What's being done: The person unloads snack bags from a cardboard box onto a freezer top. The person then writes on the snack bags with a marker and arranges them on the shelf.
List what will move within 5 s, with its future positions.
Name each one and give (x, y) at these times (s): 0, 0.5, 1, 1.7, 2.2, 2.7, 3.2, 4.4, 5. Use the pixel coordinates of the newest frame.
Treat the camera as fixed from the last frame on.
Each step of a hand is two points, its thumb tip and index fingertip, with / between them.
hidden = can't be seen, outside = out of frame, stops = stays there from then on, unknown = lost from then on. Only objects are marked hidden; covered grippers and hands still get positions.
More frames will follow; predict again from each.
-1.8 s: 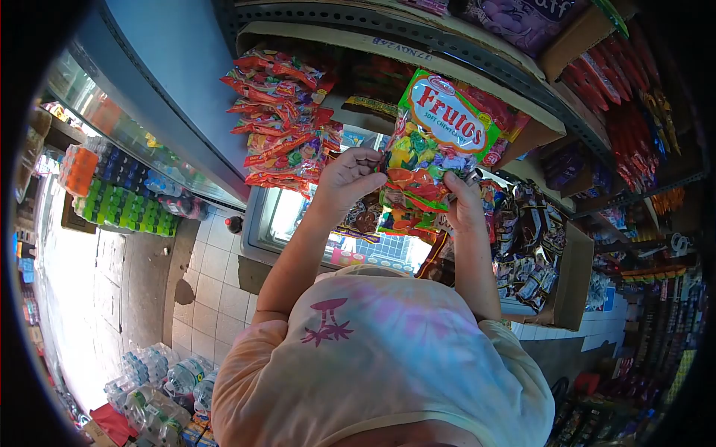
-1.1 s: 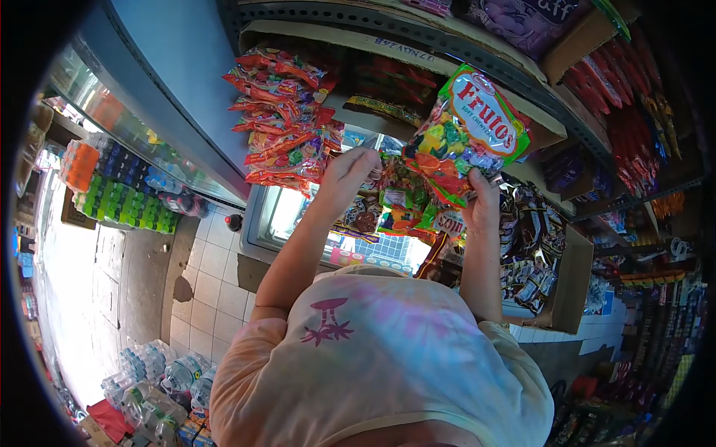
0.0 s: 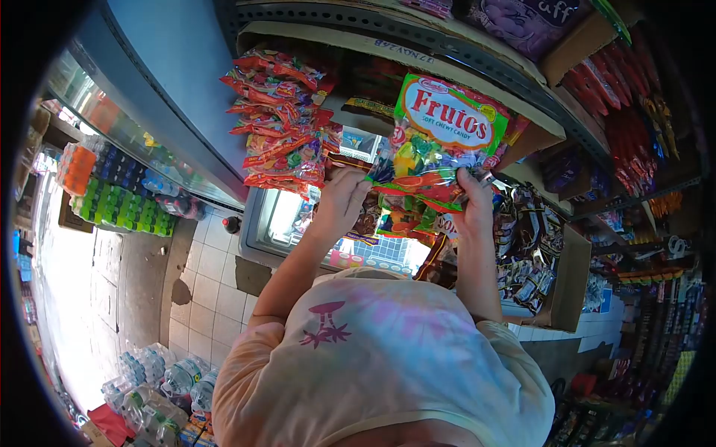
green Frutos candy bag: (439, 142) (433, 144) (435, 156) (399, 151) (388, 147) (400, 171) (413, 184) (417, 252) (405, 247)
silver and black marker: (483, 177) (482, 180) (481, 194) (467, 211) (472, 211) (458, 180) (469, 194) (448, 274) (469, 252)
left hand: (365, 181)/(365, 181) (350, 177)/(354, 181) (358, 204)/(353, 207) (380, 156)/(379, 136) (342, 138)/(354, 127) (366, 160)/(377, 150) (352, 148)/(362, 141) (345, 189)/(343, 185) (396, 257)/(401, 233)
right hand: (462, 170)/(461, 151) (465, 172)/(459, 153) (458, 183)/(464, 157) (440, 214)/(443, 204) (441, 210)/(448, 215) (435, 188)/(438, 168) (441, 200)/(442, 178) (436, 277)/(451, 264) (451, 253)/(451, 239)

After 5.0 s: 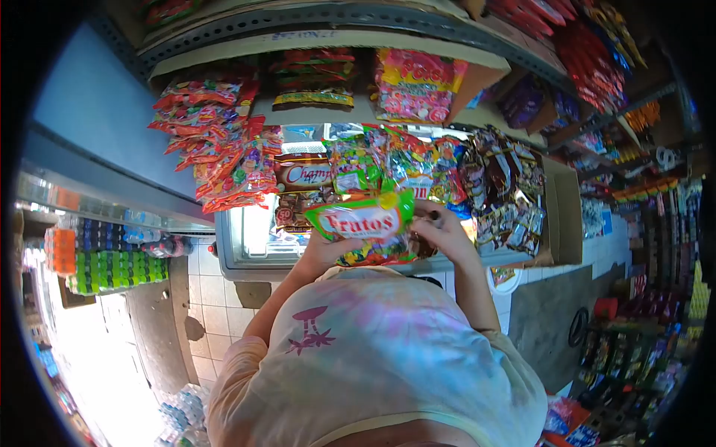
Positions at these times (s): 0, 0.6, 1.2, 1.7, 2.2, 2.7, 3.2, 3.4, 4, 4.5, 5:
green Frutos candy bag: (365, 229) (416, 177) (403, 164) (402, 164) (401, 162) (403, 162) (407, 167) (402, 172) stops
silver and black marker: (432, 217) (504, 147) (414, 176) (404, 180) (401, 182) (402, 182) (423, 172) (451, 150) (454, 143) (436, 153) (433, 153)
left hand: (359, 241)/(358, 215) (403, 183)/(396, 158) (347, 73)/(328, 48) (327, 81)/(331, 58) (327, 109)/(335, 86) (326, 101)/(338, 84) (352, 60)/(350, 43) (379, 116)/(382, 101) (417, 209)/(414, 168) (419, 208)/(410, 176) (417, 206)/(411, 175)
right hand: (412, 224)/(410, 208) (486, 138)/(482, 142) (400, 181)/(406, 153) (388, 185)/(393, 162) (386, 189)/(390, 164) (387, 189)/(390, 164) (422, 177)/(411, 153) (457, 147)/(438, 135) (439, 134)/(440, 133) (413, 147)/(422, 155) (408, 150)/(418, 159)

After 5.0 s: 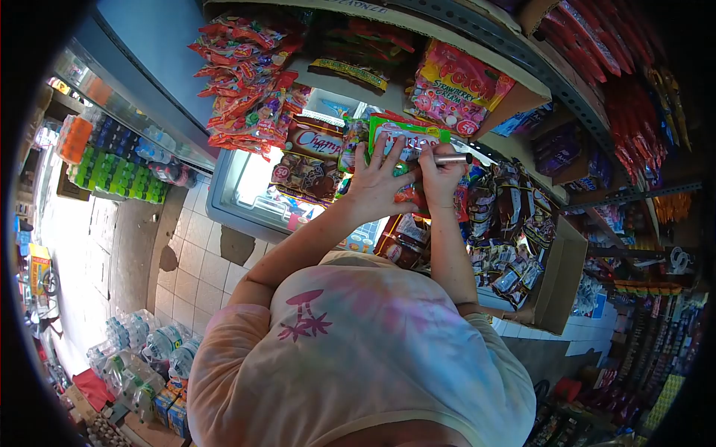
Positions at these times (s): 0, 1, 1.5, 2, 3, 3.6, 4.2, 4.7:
green Frutos candy bag: (406, 164) (407, 163) (405, 163) (406, 165) (406, 164) (406, 167) (376, 162) (357, 42)
silver and black marker: (446, 159) (455, 162) (452, 160) (461, 166) (459, 164) (462, 205) (431, 218) (464, 220)
left hand: (412, 208)/(417, 175) (400, 185)/(391, 151) (402, 187)/(392, 138) (402, 191)/(386, 137) (400, 193)/(382, 139) (369, 218)/(368, 210) (353, 183)/(358, 166) (347, 35)/(348, 26)
right hand: (421, 147)/(429, 160) (439, 145)/(441, 159) (431, 146)/(437, 160) (443, 149)/(446, 158) (443, 149)/(445, 158) (456, 185)/(462, 171) (415, 205)/(419, 188) (450, 202)/(455, 184)

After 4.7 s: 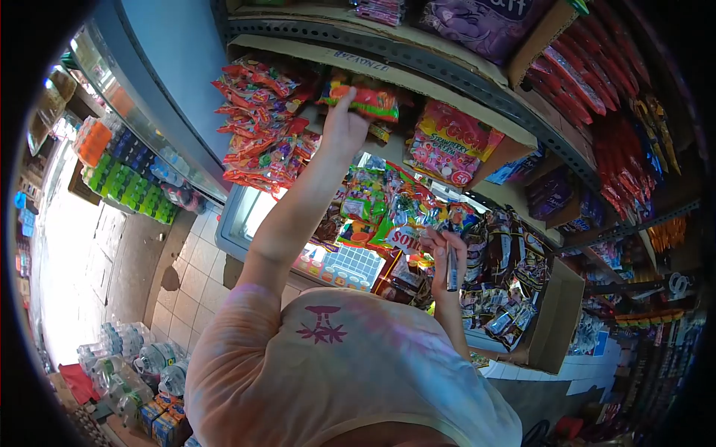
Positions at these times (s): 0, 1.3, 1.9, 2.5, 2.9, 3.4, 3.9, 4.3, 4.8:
green Frutos candy bag: (411, 218) (412, 235) (394, 224) (401, 229) (387, 226) (399, 231) (378, 245) (386, 221) (389, 218)
silver and black marker: (452, 265) (485, 285) (446, 242) (463, 239) (453, 239) (463, 240) (399, 214) (451, 217) (455, 216)
left hand: (353, 91)/(355, 81) (413, 227)/(419, 195) (376, 215)/(376, 184) (359, 207)/(370, 189) (340, 202)/(358, 183) (354, 239)/(367, 217) (376, 226)/(374, 208) (360, 190)/(374, 190) (352, 192)/(366, 187)
right hand: (439, 248)/(445, 232) (480, 263)/(493, 251) (422, 229)/(434, 217) (443, 223)/(456, 210) (431, 226)/(440, 213) (453, 215)/(458, 214) (383, 210)/(385, 200) (434, 201)/(435, 194) (439, 201)/(443, 189)

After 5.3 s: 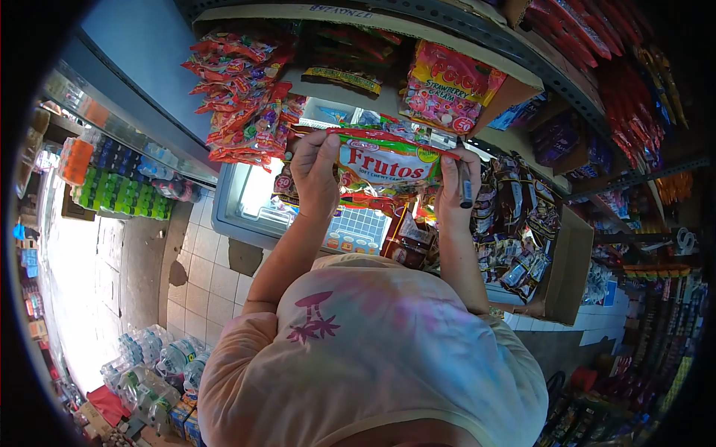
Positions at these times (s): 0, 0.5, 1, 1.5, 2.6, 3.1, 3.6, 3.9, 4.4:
silver and black marker: (464, 179) (462, 171) (460, 164) (437, 154) (429, 162) (439, 161) stops
left hand: (327, 139)/(330, 137) (358, 156)/(356, 144) (401, 175)/(405, 142) (394, 183)/(397, 137) (392, 185)/(396, 136) (382, 41)/(380, 22) (380, 27)/(378, 11) (366, 61)/(369, 47) (354, 92)/(358, 81)
right hand: (448, 156)/(452, 153) (431, 137)/(435, 131) (453, 151)/(450, 134) (413, 142)/(417, 149) (406, 150)/(413, 155) (419, 149)/(421, 156) stops

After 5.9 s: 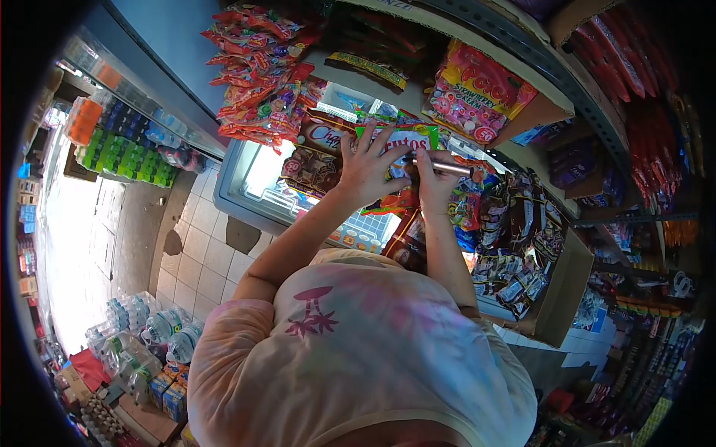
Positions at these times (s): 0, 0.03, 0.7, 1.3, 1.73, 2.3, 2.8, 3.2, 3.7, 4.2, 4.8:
green Frutos candy bag: (396, 167) (396, 167) (396, 166) (396, 166) (396, 166) (403, 167) (399, 164) (382, 158) (363, 72) (381, 33) (396, 37)
silver and black marker: (441, 165) (440, 165) (441, 167) (450, 166) (451, 163) (473, 171) (439, 212) (433, 215) (449, 227) (439, 231) (449, 236)
right hand: (420, 152)/(425, 159) (419, 152)/(423, 160) (421, 154)/(424, 163) (429, 151)/(432, 162) (430, 149)/(432, 159) (461, 153)/(461, 158) (428, 197)/(437, 182) (420, 197)/(425, 184) (443, 202)/(451, 190) (433, 209)/(444, 199) (447, 213)/(457, 203)

